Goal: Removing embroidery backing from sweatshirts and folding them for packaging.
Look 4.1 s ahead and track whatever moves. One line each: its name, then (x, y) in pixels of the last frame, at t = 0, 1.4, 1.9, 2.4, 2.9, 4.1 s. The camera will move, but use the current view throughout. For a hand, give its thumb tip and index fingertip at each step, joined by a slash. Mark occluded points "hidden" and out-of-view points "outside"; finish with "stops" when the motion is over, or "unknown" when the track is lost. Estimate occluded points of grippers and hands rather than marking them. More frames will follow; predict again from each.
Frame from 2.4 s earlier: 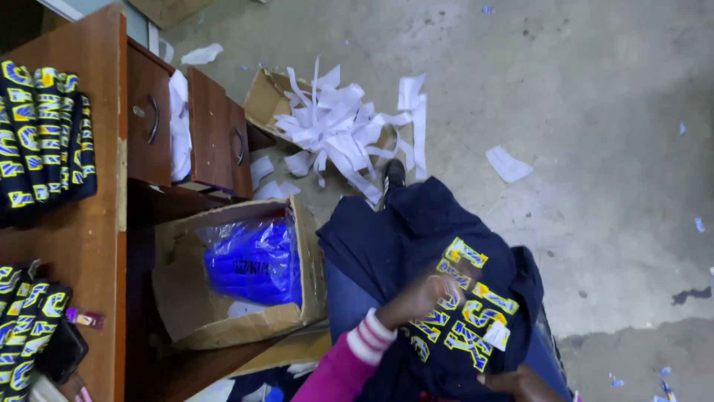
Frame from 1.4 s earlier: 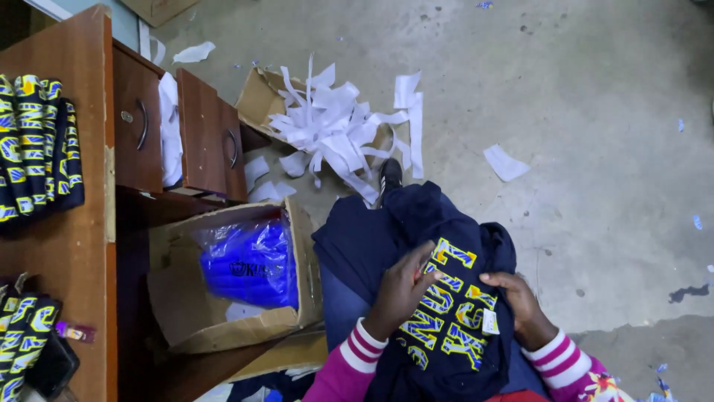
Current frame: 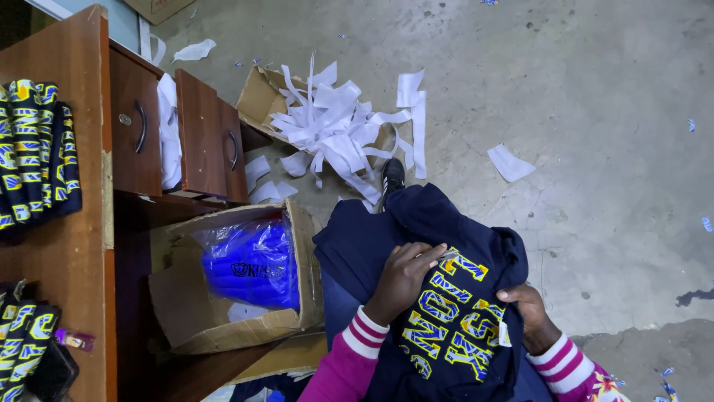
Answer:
red-handled thread snips: (442, 257) (444, 258) (444, 258) (443, 256) (450, 261) (461, 284)
left hand: (433, 263)/(444, 245) (428, 260)/(447, 249) (430, 260)/(447, 248) (431, 260)/(446, 247) (442, 273)/(458, 254) (466, 300)/(464, 273)
right hand: (499, 297)/(475, 273) (503, 291)/(476, 278) (503, 291)/(477, 275) (502, 291)/(475, 277) (497, 279)/(485, 274) (496, 277)/(487, 259)

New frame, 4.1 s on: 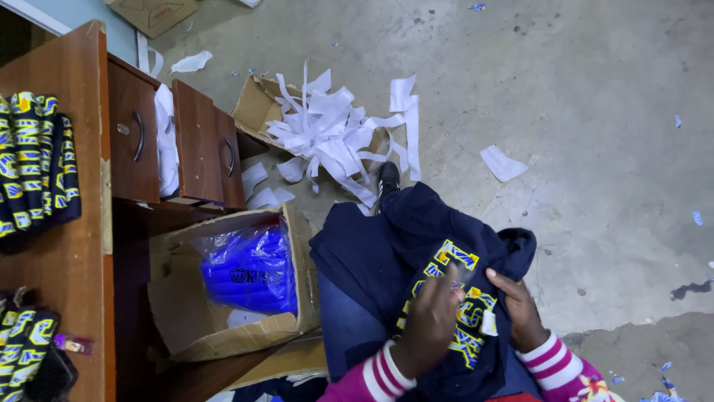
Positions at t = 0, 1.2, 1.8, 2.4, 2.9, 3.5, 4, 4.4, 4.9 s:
navy sweatshirt with ISK LIONS lettering: (441, 281) (448, 293) (444, 302) (442, 289) (442, 288) (443, 290) stops
red-handled thread snips: (452, 278) (462, 314) (473, 329) (463, 322) stops
left hand: (457, 294)/(454, 267) (456, 323)/(464, 301) (465, 337)/(477, 319) (456, 332)/(462, 310) stops
right hand: (487, 272)/(478, 254) (501, 312)/(489, 312) (501, 314)/(486, 294) (502, 310)/(497, 304) (502, 311)/(490, 305) (503, 312)/(488, 301) (511, 308)/(488, 296) stops

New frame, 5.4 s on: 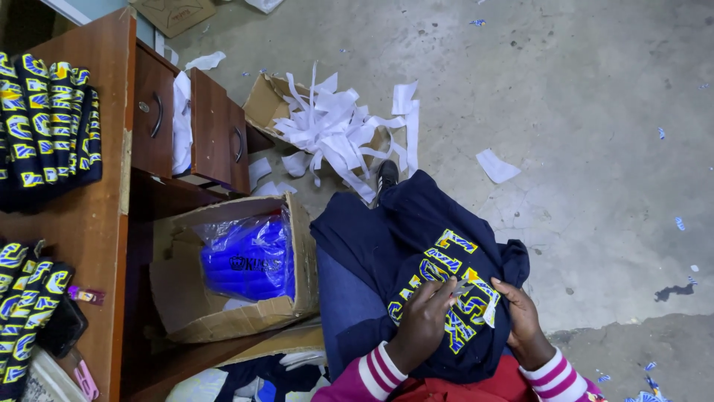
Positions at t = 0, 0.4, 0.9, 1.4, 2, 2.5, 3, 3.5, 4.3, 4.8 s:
red-handled thread snips: (456, 289) (457, 289) (451, 299) (476, 302) (474, 315) (471, 312) (472, 318) stops
left hand: (450, 298)/(454, 277) (450, 298)/(454, 277) (454, 305)/(458, 283) (472, 314)/(480, 286) (472, 325)/(472, 301) (470, 328)/(467, 300) (469, 330)/(467, 306) stops
right hand: (492, 282)/(479, 278) (494, 285)/(488, 284) (494, 317)/(484, 281) (502, 302)/(494, 273) (492, 309)/(488, 280) (490, 310)/(489, 281) (481, 316)/(492, 279) (478, 316)/(488, 280) (478, 316)/(490, 290) (478, 316)/(493, 289)

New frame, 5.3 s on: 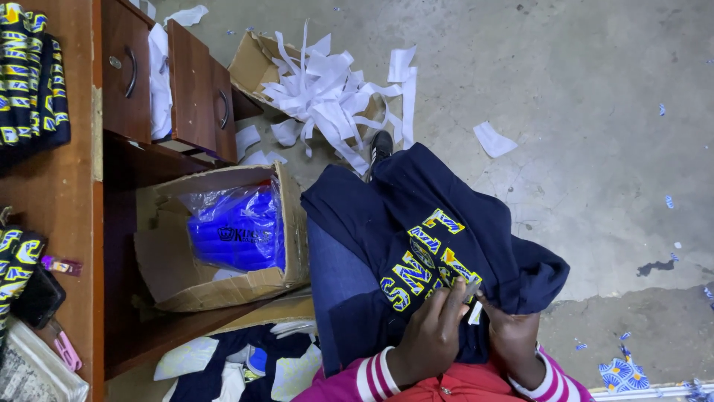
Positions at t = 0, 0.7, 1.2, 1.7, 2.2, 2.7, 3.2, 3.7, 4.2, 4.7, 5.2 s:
red-handled thread snips: (467, 293) (461, 287) (460, 285) (447, 291) (448, 285) (448, 265) (465, 290) (465, 290) (465, 292) (462, 289) (403, 273)
left hand: (460, 307)/(462, 281) (456, 299)/(457, 273) (455, 298)/(457, 270) (453, 301)/(473, 279) (474, 295)/(463, 262) (465, 279)/(450, 234) (458, 302)/(465, 277) (457, 301)/(464, 277) (460, 302)/(467, 277) (455, 298)/(459, 277) (432, 279)/(420, 252)
right hand: (475, 292)/(490, 267) (474, 288)/(483, 257) (489, 305)/(486, 289) (502, 306)/(482, 272) (486, 271)/(477, 246) (493, 272)/(486, 248) (490, 269)/(482, 244) (490, 269)/(481, 248) (487, 271)/(476, 252) (485, 272)/(477, 254) (518, 261)/(503, 250)

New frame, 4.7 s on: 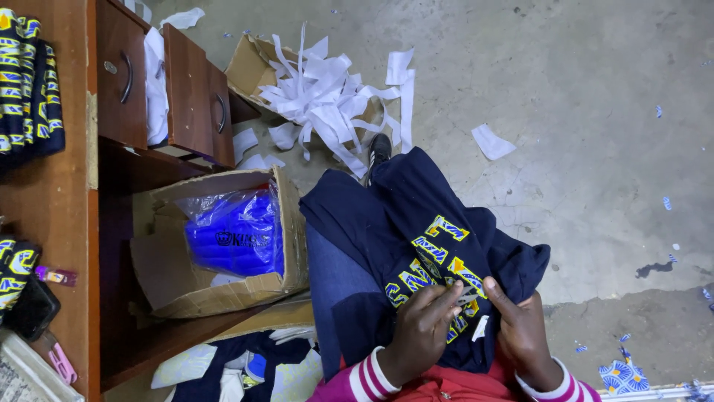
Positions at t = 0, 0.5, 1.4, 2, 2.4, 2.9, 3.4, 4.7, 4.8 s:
red-handled thread snips: (462, 296) (402, 279) (446, 283) (442, 276) (441, 276) (437, 274) (448, 283) stops
left hand: (455, 305)/(459, 283) (432, 285)/(420, 257) (444, 294)/(443, 265) (433, 280)/(444, 268) (431, 282)/(441, 270) (430, 282)/(436, 266) (444, 291)/(448, 275) (446, 298)/(444, 277) (445, 297)/(443, 275)
right hand: (485, 278)/(476, 260) (518, 266)/(502, 254) (462, 292)/(459, 269) (478, 291)/(472, 270) (475, 291)/(469, 269) (481, 296)/(469, 271) (472, 293)/(477, 262) (478, 290)/(482, 265) (477, 290)/(480, 267)

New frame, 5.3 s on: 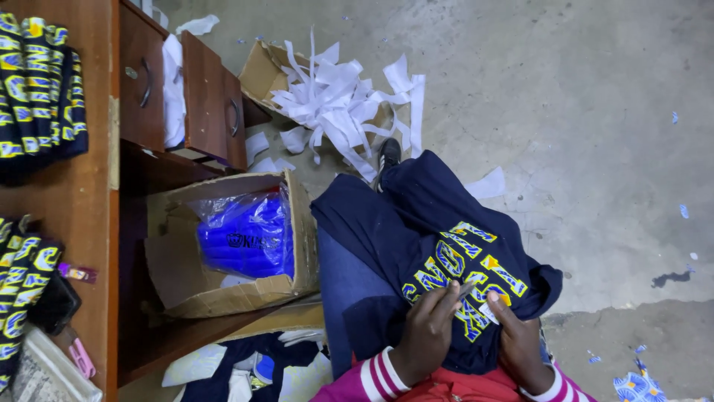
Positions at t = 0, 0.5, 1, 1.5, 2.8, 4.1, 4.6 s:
navy sweatshirt with ISK LIONS lettering: (448, 264) (443, 263) (430, 262) (437, 266) (388, 249) (328, 121) (403, 246)
red-handled thread snips: (460, 293) (381, 269) (91, 299) (90, 317) stops
left hand: (454, 302)/(456, 281) (388, 276)/(382, 255) (98, 311)/(92, 295) outside/(509, 375) (279, 309)/(284, 296) (127, 109)/(116, 64) (327, 390)/(322, 392)
right hand: (490, 295)/(494, 273) (482, 290)/(487, 263) (465, 304)/(476, 271) (483, 325)/(485, 280) (470, 301)/(482, 309) unknown

